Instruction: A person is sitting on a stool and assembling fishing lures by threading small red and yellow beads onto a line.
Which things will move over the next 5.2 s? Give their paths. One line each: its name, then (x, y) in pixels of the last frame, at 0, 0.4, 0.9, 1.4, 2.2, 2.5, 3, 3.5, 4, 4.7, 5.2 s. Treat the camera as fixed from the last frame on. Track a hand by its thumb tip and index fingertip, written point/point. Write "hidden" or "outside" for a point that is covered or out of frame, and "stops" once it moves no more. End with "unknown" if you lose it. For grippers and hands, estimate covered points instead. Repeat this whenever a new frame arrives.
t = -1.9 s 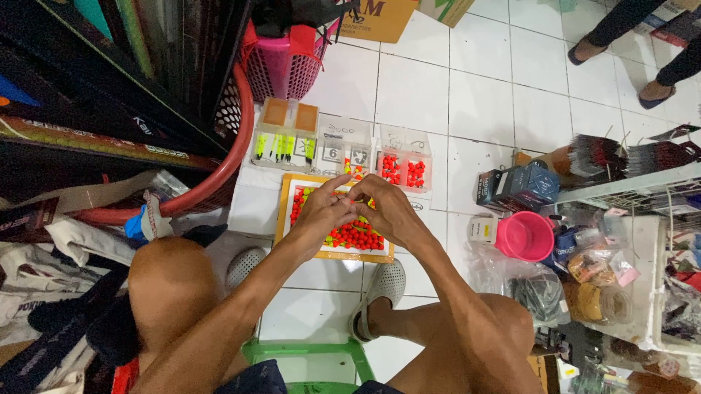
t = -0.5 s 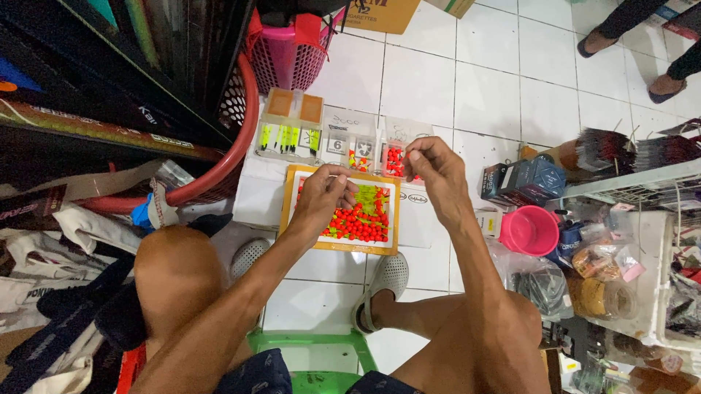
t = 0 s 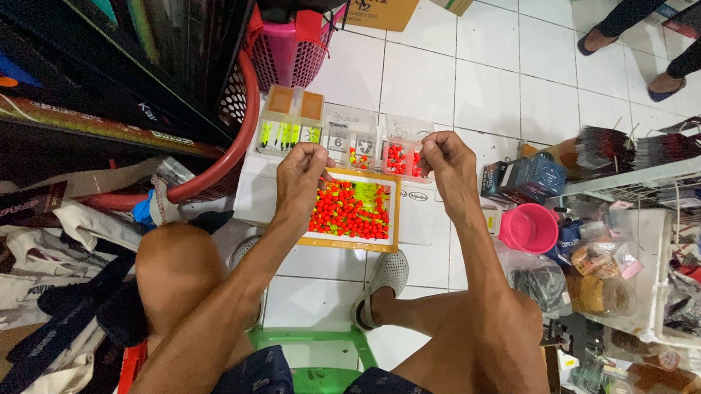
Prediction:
left hand: (319, 151)/(324, 156) (328, 155)/(333, 160) (334, 161)/(340, 166) (354, 192)/(355, 175) (350, 194)/(356, 172) (346, 183)/(349, 164) (345, 179)/(352, 164) (341, 174)/(349, 164) (340, 173)/(349, 164) (338, 174)/(346, 167) (348, 191)/(355, 187)
right hand: (428, 141)/(424, 143) (445, 153)/(440, 151) (423, 163)/(417, 156) (359, 201)/(354, 192) (366, 194)/(349, 188) (410, 161)/(404, 149) (423, 165)/(414, 154) (410, 177)/(403, 172) (385, 198)/(381, 193) (370, 198)/(366, 191) (387, 196)/(380, 195)

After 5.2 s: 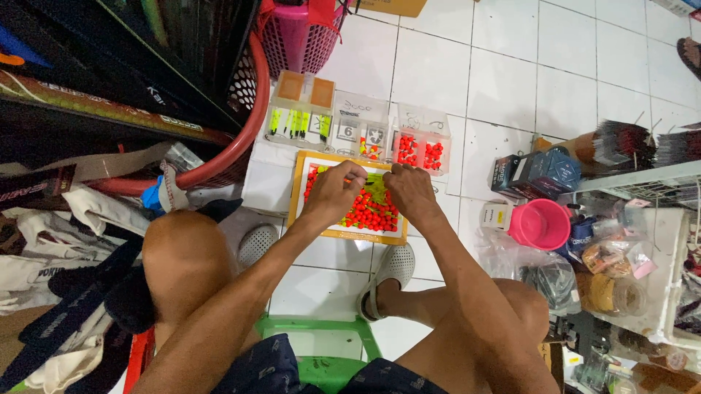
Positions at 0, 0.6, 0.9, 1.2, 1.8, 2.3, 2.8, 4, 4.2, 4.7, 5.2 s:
bunch of yellow black-tipped float stems: hidden hidden hidden (386, 171) (359, 164) (366, 165) (377, 187) (380, 181) (385, 173) (391, 168) (403, 163)
yellow float stem: hidden hidden hidden hidden hidden hidden hidden (372, 167) (367, 163) (367, 166) (329, 140)
left hand: (359, 182)/(366, 178) (354, 179)/(361, 176) (355, 180)/(360, 177) (353, 181)/(360, 180) (371, 165)/(376, 180) (373, 159)/(377, 171) (366, 194)/(371, 195) (377, 178)/(382, 180) (369, 172)/(378, 176) (367, 174)/(376, 176) (328, 151)/(335, 152)
right hand: (397, 187)/(390, 186) (399, 189)/(390, 185) (398, 187)/(390, 182) (399, 178)/(394, 176) (369, 180)/(361, 187) (375, 172)/(368, 176) (385, 193)/(379, 191) (383, 167)/(381, 169) (390, 162)/(388, 164) (398, 154)/(393, 156) (412, 148)/(408, 149)

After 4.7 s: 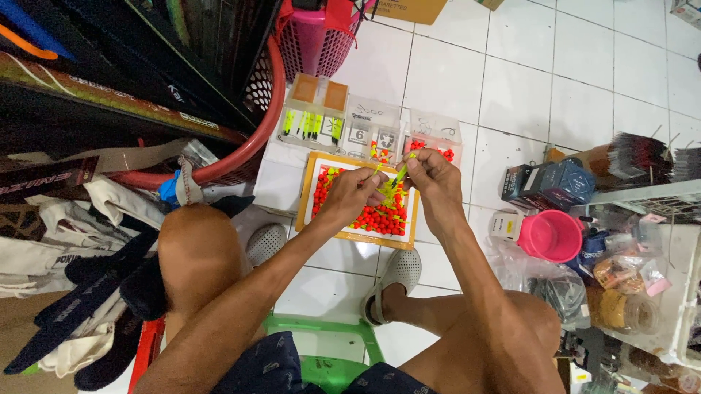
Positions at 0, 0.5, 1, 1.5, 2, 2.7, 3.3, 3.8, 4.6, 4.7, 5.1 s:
bunch of yellow black-tipped float stems: (402, 172) (414, 167) (422, 162) (418, 163) (422, 162) (421, 161) (400, 164) (408, 164) (425, 159) stops
yellow float stem: (378, 169) (342, 143) (313, 121) hidden hidden hidden hidden hidden hidden hidden hidden
yellow float stem: hidden hidden hidden hidden hidden hidden hidden (389, 155) (360, 108) (346, 106) (330, 114)
left hand: (377, 177)/(386, 179) (341, 152)/(347, 154) (313, 124)/(313, 118) (310, 126)/(315, 125) (317, 114)/(321, 113) (324, 114)/(331, 103) (392, 172)/(399, 155) (389, 168)/(392, 139) (358, 120)/(362, 95) (344, 117)/(344, 92) (330, 126)/(329, 109)
right hand: (410, 158)/(404, 160) (424, 153)/(420, 154) (431, 148)/(427, 148) (426, 148)/(421, 150) (430, 146)/(427, 148) (428, 147)/(424, 148) (402, 157)/(401, 158) (415, 152)/(410, 152) (433, 143)/(428, 140) stops

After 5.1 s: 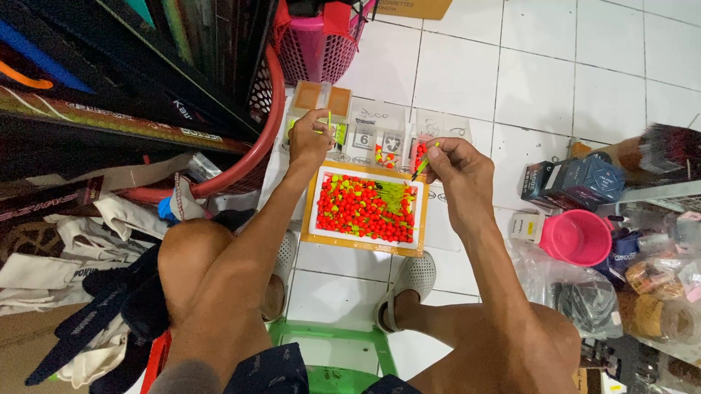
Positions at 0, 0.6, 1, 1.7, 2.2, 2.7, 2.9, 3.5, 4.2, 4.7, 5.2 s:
bunch of yellow black-tipped float stems: (423, 164) (419, 164) (407, 168) (412, 161) (421, 161) (414, 167) (412, 167) (411, 167) (421, 161) (426, 161) (420, 161)
yellow float stem: hidden hidden hidden (377, 160) (382, 146) (388, 155) (390, 156) (391, 158) (344, 118) hidden hidden
left hand: (329, 133)/(328, 115) (326, 139)/(330, 121) (398, 171)/(406, 157) (377, 172)/(380, 170) (380, 158)/(386, 159) (385, 170)/(393, 140) (386, 172)/(395, 139) (386, 170)/(394, 142) (344, 134)/(348, 109) (299, 135)/(299, 113) (303, 132)/(300, 116)
right hand: (430, 146)/(426, 145) (426, 147)/(422, 146) (414, 152)/(410, 149) (420, 151)/(422, 136) (430, 153)/(435, 137) (418, 155)/(424, 139) (417, 154)/(423, 142) (417, 155)/(422, 145) (425, 153)/(431, 142) (430, 151)/(436, 140) (425, 151)/(429, 140)

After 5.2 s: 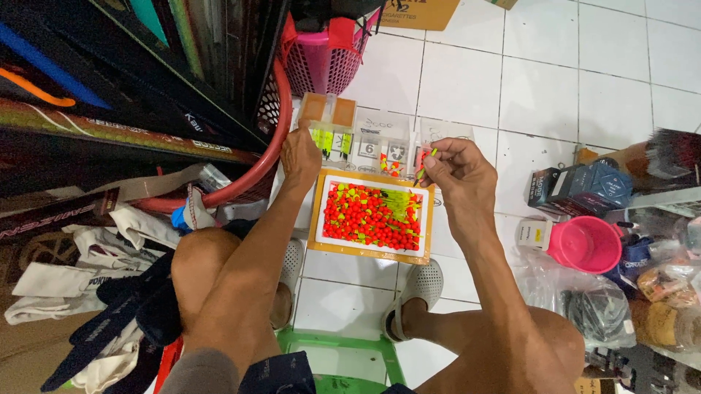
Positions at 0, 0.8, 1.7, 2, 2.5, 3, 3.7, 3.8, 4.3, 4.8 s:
left hand: (309, 142)/(307, 126) (311, 148)/(309, 135) (341, 135)/(342, 135) (335, 142)/(338, 138) (339, 142)/(340, 139) (350, 135)/(350, 129) (355, 274)/(352, 278) (369, 257)/(376, 251) (362, 251)/(362, 250) (372, 224)/(380, 210)
right hand: (429, 159)/(432, 149) (422, 160)/(424, 150) (427, 160)/(422, 153) (430, 160)/(423, 154) (427, 162)/(420, 156) (431, 164)/(424, 158) (412, 223)/(403, 214) (410, 231)/(400, 218) (405, 226)/(396, 219) (399, 213)/(397, 209)

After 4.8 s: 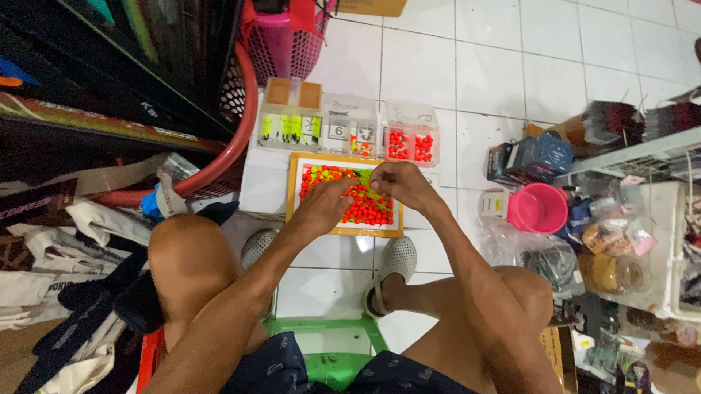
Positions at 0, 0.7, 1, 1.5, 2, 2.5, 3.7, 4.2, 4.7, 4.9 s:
left hand: (349, 199)/(355, 185) (351, 176)/(357, 170) (347, 172)/(360, 171) (351, 178)/(355, 179) (346, 181)/(351, 172) (350, 180)/(357, 176) (371, 205)/(374, 204) (377, 218)/(379, 219) (376, 260)/(375, 262) (374, 262)/(372, 264)
right hand: (374, 187)/(371, 183) (368, 172)/(361, 163) (372, 169)/(362, 156) (361, 184)/(351, 171) (355, 183)/(349, 175) (423, 141)/(420, 135) (432, 137)/(425, 128) (426, 141)/(416, 129) (432, 143)/(422, 134) (418, 155)/(411, 149)

